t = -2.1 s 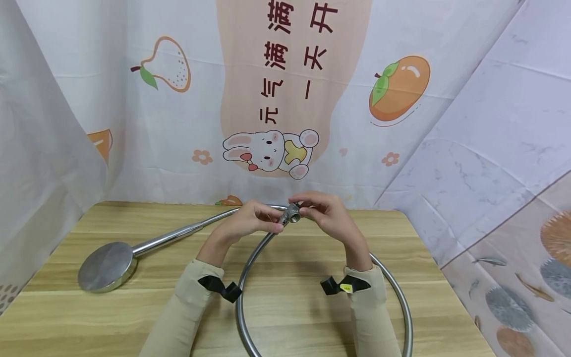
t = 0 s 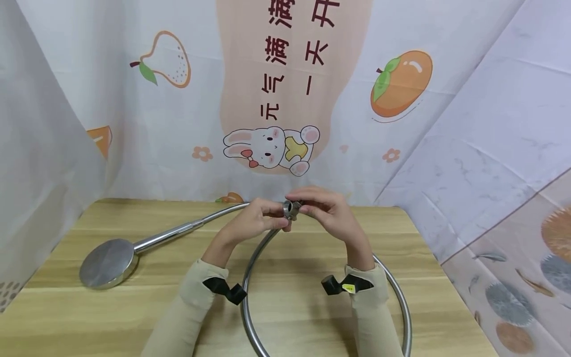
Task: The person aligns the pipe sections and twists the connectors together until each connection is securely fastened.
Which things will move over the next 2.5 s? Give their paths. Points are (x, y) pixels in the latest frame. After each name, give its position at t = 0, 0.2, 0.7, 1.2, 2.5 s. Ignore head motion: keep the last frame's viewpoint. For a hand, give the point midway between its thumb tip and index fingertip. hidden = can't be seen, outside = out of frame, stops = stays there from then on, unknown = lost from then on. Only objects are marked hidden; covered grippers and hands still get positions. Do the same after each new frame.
small metal T-shaped valve connector: (292, 208) (293, 207) (294, 203) (295, 202) (296, 192)
left hand: (288, 225) (288, 225) (292, 221) (292, 219) (270, 223)
right hand: (291, 206) (293, 205) (295, 202) (294, 200) (300, 188)

